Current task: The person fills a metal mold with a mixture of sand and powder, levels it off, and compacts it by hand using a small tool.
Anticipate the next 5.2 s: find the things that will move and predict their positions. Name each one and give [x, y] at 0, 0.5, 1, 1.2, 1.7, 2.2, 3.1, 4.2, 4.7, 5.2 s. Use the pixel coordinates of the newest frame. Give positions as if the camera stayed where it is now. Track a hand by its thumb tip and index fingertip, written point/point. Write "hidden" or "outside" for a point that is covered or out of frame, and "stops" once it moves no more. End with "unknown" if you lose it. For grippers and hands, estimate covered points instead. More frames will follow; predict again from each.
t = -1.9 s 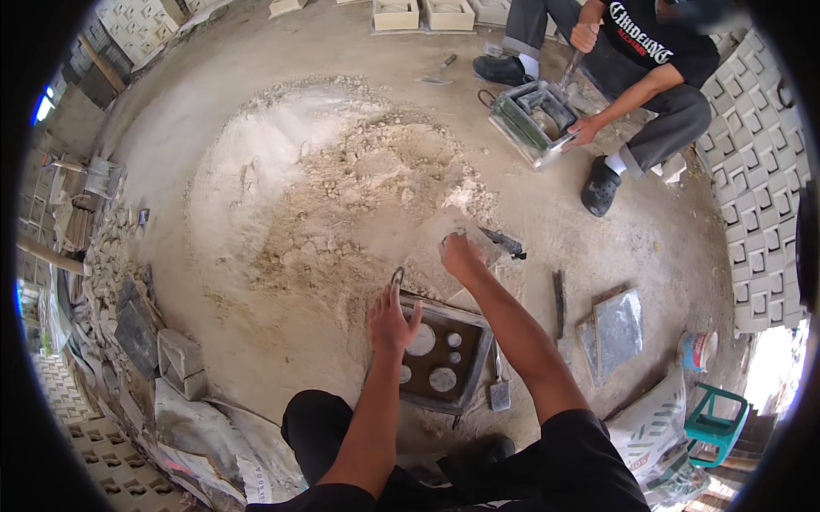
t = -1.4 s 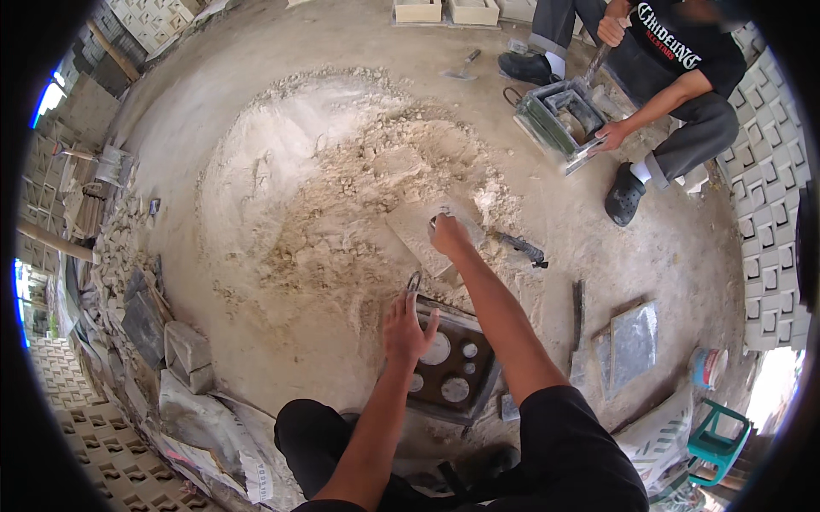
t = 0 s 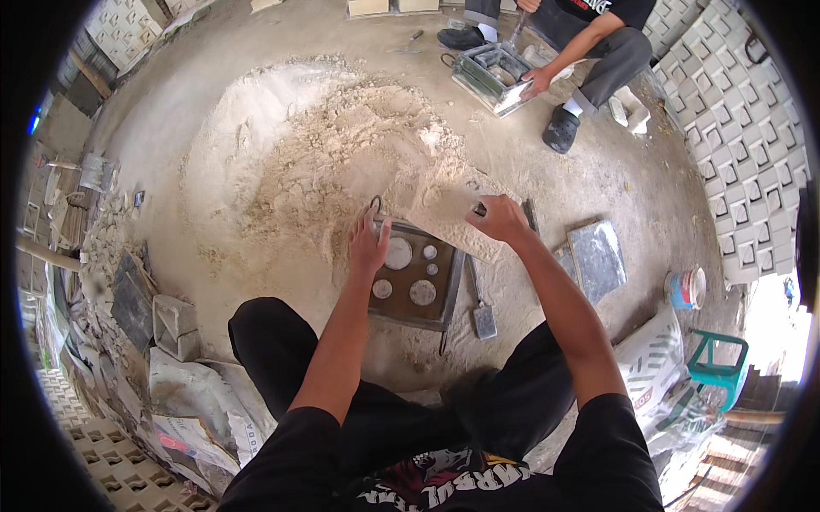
rectangular wooden float with handle: [464, 218] [482, 278] [481, 282] [486, 282] [481, 288] [482, 290] [479, 292] [533, 280] [517, 268] [528, 277]
left hand: [389, 223]/[371, 208] [430, 257]/[425, 241] [444, 267]/[443, 262] [447, 286]/[444, 272] [438, 293]/[431, 283] [433, 278]/[429, 267] [452, 279]/[442, 258] [452, 288]/[434, 274] [439, 324]/[432, 303] [436, 302]/[428, 276]
right hand: [469, 216]/[481, 210] [478, 288]/[489, 274] [474, 291]/[487, 275] [477, 290]/[489, 275] [475, 297]/[486, 282] [476, 303]/[482, 283] [470, 303]/[475, 282] [528, 284]/[534, 269] [515, 268]/[525, 254] [524, 277]/[534, 262]

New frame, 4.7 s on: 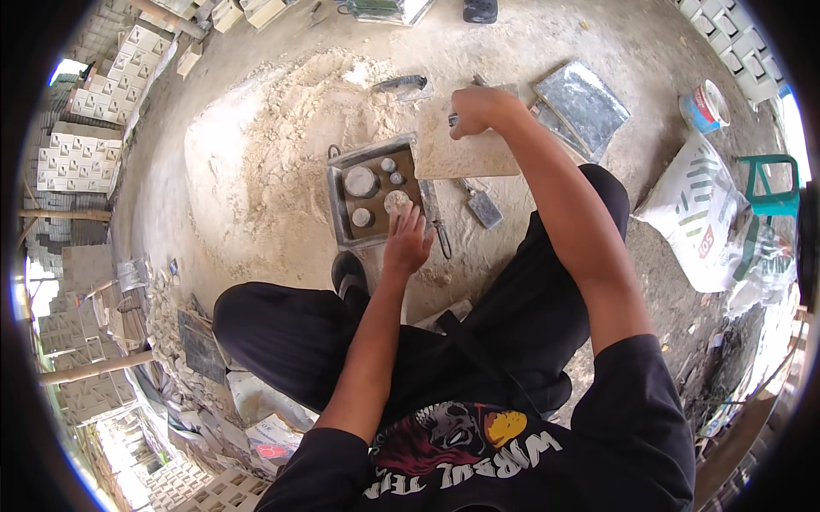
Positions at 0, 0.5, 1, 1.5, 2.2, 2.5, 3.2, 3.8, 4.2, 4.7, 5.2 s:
rectangular wooden float with handle: [465, 137] [483, 140] [479, 150] [459, 149] [469, 151] [446, 134] [381, 121] [348, 123] [337, 121] [339, 111] [358, 110]
left hand: [432, 230]/[419, 213] [420, 210]/[402, 191] [439, 216]/[425, 221] [439, 218]/[426, 223] [440, 220]/[426, 222] [392, 192]/[391, 192] [354, 163]/[338, 154] [354, 165]/[338, 160] [356, 166]/[340, 162] [355, 165]/[339, 161] [326, 180]/[331, 176]
right hand: [459, 137]/[468, 121] [475, 141]/[483, 123] [475, 149]/[484, 128] [456, 151]/[464, 130] [458, 153]/[468, 131] [429, 132]/[450, 121] [373, 114]/[386, 107] [338, 118]/[351, 113] [331, 123]/[344, 117] [336, 116]/[348, 108] [360, 111]/[375, 101]

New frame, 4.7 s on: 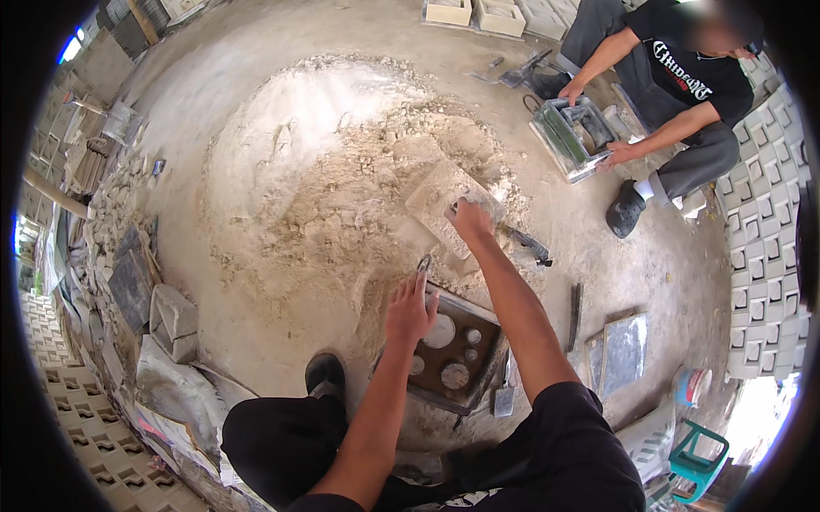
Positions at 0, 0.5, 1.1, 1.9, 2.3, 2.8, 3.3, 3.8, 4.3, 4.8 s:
rectangular wooden float with handle: [451, 209] [493, 263] [448, 359] [496, 334] [470, 271] [441, 219] [446, 217] [488, 243] [449, 351] [433, 343]
left hand: [435, 295]/[420, 273] [397, 284]/[398, 276] [396, 324]/[406, 314] [398, 306]/[402, 300] [410, 284]/[403, 278] [419, 278]/[406, 270] [417, 276]/[405, 273] [414, 270]/[409, 271] [436, 277]/[439, 281] [424, 266]/[424, 271]
right hand: [446, 213]/[460, 211] [497, 272]/[512, 265] [438, 354]/[442, 341] [502, 327]/[516, 332] [478, 261]/[486, 270] [436, 207]/[451, 211] [440, 212]/[453, 219] [490, 237]/[496, 250] [448, 342]/[439, 351] [454, 322]/[449, 330]

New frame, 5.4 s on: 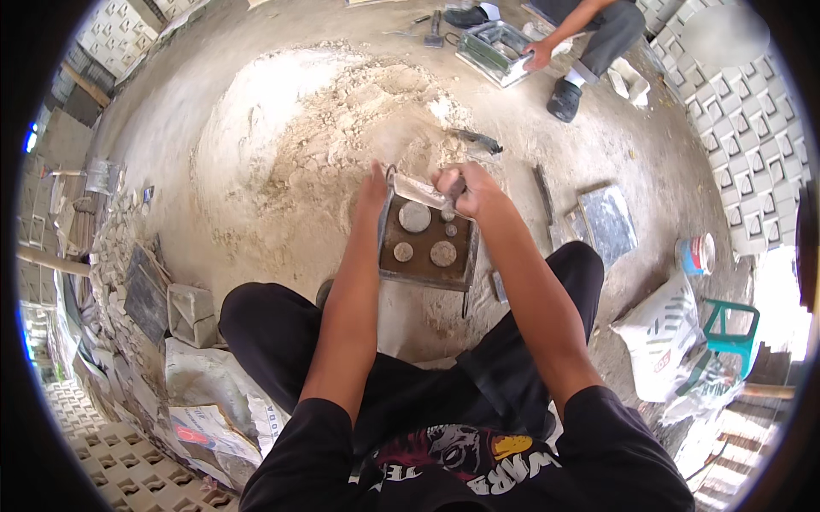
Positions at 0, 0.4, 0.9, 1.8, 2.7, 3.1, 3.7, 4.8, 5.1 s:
rectangular wooden float with handle: [427, 192] [424, 140] [389, 144] [462, 199] [431, 232] [456, 210] [528, 236] [415, 144] [384, 140]
left hand: [380, 163]/[386, 176] [395, 191]/[384, 195] [395, 197]/[383, 198] [381, 211]/[385, 211] [384, 236]/[391, 250] [407, 250]/[405, 250] [441, 263]/[430, 251] [406, 189]/[387, 177] [407, 196]/[386, 182]
right hand: [448, 167]/[443, 171] [427, 123]/[433, 141] [386, 124]/[397, 139] [471, 196]/[482, 190] [435, 248]/[435, 240] [469, 245]/[481, 228] [521, 224]/[531, 237] [409, 135]/[422, 138] [379, 130]/[392, 136]

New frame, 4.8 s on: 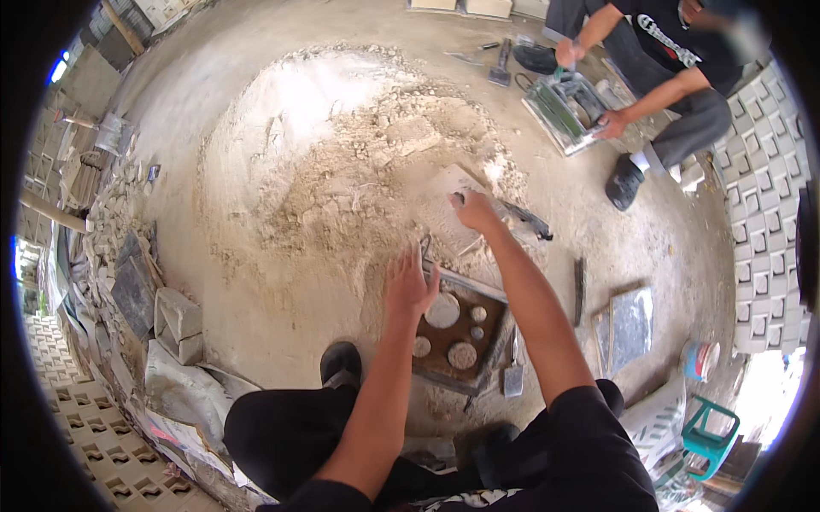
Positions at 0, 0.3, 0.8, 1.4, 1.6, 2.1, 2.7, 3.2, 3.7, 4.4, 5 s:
rectangular wooden float with handle: [455, 209] [420, 193] [485, 196] [510, 303] [502, 312] [554, 302] [549, 313] stops
left hand: [434, 265]/[415, 242] [434, 273]/[412, 248] [427, 259]/[413, 244] [437, 294]/[438, 278] [421, 277]/[431, 278] [445, 320]/[439, 316] [440, 324]/[428, 304] [459, 316]/[457, 288] [431, 337]/[427, 310] [472, 349]/[468, 318] [475, 328]/[464, 296]
right hand: [450, 194]/[463, 198] [416, 177]/[428, 185] [494, 190]/[503, 203] [503, 330]/[522, 316] [492, 347]/[515, 333] [547, 297]/[553, 303] [537, 311]/[546, 294] [494, 326]/[507, 305] [438, 348]/[441, 320] [518, 327]/[523, 322] [501, 341]/[509, 335]

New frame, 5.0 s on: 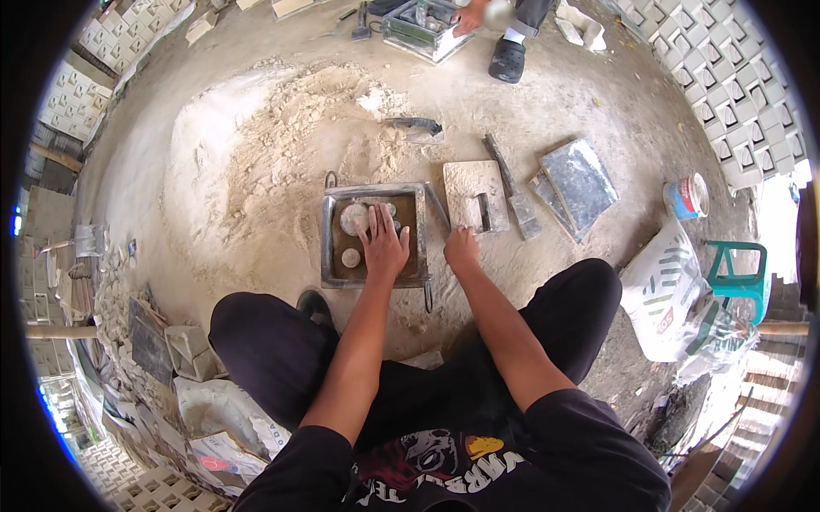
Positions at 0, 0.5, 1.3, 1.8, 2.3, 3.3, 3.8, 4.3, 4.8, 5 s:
small metal tamper with flat head: [448, 227] [448, 227] [457, 210] [434, 190] [429, 218] [428, 213] [428, 240] [398, 250] [378, 248] [383, 245]
left hand: [407, 229]/[383, 205] [410, 228]/[386, 203] [400, 224]/[388, 207] [375, 196]/[375, 191] [369, 216]/[360, 212] [413, 264]/[398, 237] [349, 238]/[328, 230] [337, 234]/[325, 231] [331, 241]/[332, 244] [334, 243]/[330, 245]
right hand: [453, 241]/[460, 233] [455, 240]/[463, 225] [447, 212]/[460, 211] [416, 171]/[423, 201] [418, 189]/[421, 221] [418, 176]/[419, 209] [414, 198]/[416, 228] [380, 225]/[391, 246] [362, 230]/[374, 249] [363, 223]/[374, 246]

